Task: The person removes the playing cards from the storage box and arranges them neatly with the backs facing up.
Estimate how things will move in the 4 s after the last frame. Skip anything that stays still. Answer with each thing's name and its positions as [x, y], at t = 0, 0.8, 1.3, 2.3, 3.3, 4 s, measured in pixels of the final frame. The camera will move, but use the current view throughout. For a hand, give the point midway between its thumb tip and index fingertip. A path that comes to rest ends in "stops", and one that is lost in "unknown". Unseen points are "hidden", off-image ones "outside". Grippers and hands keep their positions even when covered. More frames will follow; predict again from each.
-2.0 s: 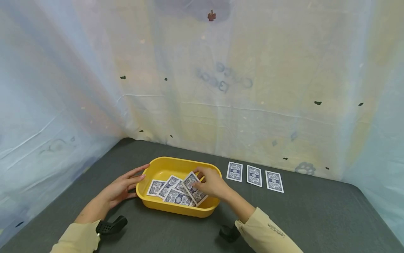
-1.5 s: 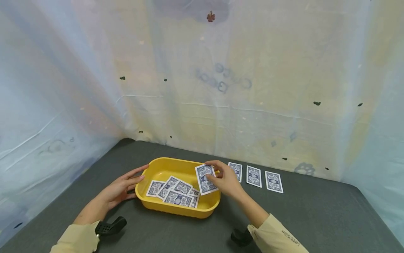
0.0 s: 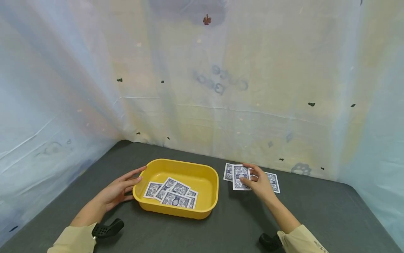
blue-backed playing card: [242, 177] [266, 179] [279, 180] [292, 186] stops
right hand: [239, 173] [265, 174] [278, 175] [293, 181] [280, 176] [248, 161]

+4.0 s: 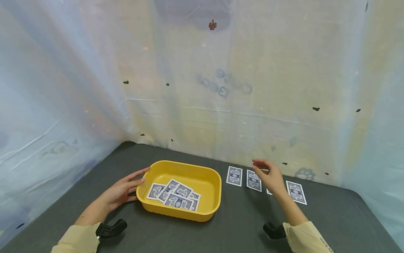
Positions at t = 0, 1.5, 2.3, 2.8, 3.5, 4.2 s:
blue-backed playing card: [179, 202] [179, 202] [179, 202] [178, 202] [179, 198] [189, 183]
right hand: [251, 164] [189, 173] [175, 192] [177, 197] [181, 196] [189, 182]

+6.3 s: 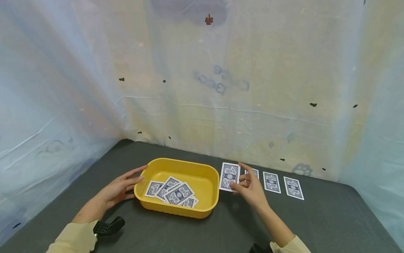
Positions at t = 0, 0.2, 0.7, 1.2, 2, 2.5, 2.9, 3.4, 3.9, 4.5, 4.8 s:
blue-backed playing card: [230, 177] [231, 182] [232, 192] [231, 196] stops
right hand: [232, 174] [233, 179] [234, 189] [234, 193] [233, 194] [222, 178] [212, 173] [197, 173] [182, 182] [174, 190] [176, 194]

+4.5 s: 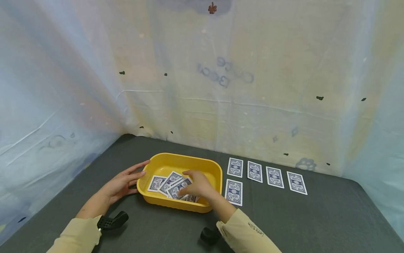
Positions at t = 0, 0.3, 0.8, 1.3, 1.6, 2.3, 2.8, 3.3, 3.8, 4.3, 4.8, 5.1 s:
blue-backed playing card: [181, 189] [181, 190] [178, 192] [183, 189] [186, 186] [195, 178] [206, 172] [215, 174] [227, 177] [240, 183] [252, 192] [255, 194]
right hand: [177, 185] [179, 190] [181, 192] [182, 186] [187, 181] [196, 173] [208, 169] [218, 170] [229, 174] [243, 179] [254, 187] [257, 189]

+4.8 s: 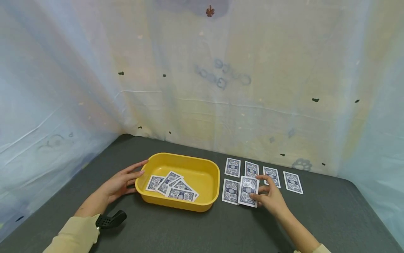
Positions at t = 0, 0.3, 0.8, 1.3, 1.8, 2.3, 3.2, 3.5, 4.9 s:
right hand: [251, 186] [254, 188] [255, 192] [253, 194] [253, 194] [245, 181] [215, 163] [205, 163] [178, 190]

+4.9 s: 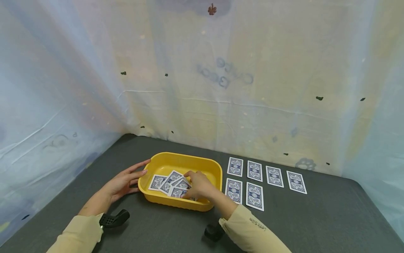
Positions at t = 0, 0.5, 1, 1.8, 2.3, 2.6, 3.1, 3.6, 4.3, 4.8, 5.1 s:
blue-backed playing card: [184, 194] [184, 194] [186, 186] [192, 173] [198, 171] [203, 172] [212, 174] [220, 177] [234, 182] [248, 185] [257, 189]
right hand: [180, 189] [184, 190] [187, 184] [194, 178] [200, 170] [207, 166] [215, 168] [223, 172] [239, 177] [252, 180] [260, 184]

